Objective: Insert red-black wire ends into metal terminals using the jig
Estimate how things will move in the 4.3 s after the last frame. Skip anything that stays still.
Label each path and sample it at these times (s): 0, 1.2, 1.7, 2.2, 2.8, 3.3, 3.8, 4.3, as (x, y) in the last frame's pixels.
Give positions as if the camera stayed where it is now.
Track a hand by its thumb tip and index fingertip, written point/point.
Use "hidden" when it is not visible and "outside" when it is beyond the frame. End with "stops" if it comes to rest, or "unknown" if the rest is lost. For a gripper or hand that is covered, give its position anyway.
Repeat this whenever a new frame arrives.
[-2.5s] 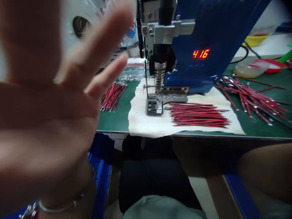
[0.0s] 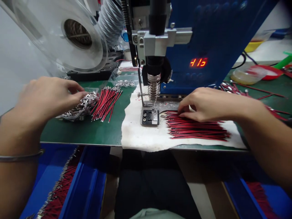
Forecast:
red-black wire pair: (172, 111) (172, 111) (172, 111) (171, 110) (171, 110) (168, 108) (161, 110) (160, 111)
small metal terminal: hidden hidden hidden (136, 118) (143, 115) (147, 109) (150, 110) (152, 110)
left hand: (87, 95)/(79, 96) (112, 110)/(110, 110) (129, 131)/(125, 133) (141, 121)/(134, 122) (145, 119)/(138, 124) (153, 117)/(137, 128) (152, 114)/(149, 122) (153, 111)/(148, 118)
right hand: (183, 113)/(180, 116) (184, 113)/(180, 116) (183, 113)/(179, 118) (180, 111)/(174, 116) (178, 111)/(175, 115) (171, 109)/(170, 113) (165, 110)/(160, 113) (164, 111)/(158, 112)

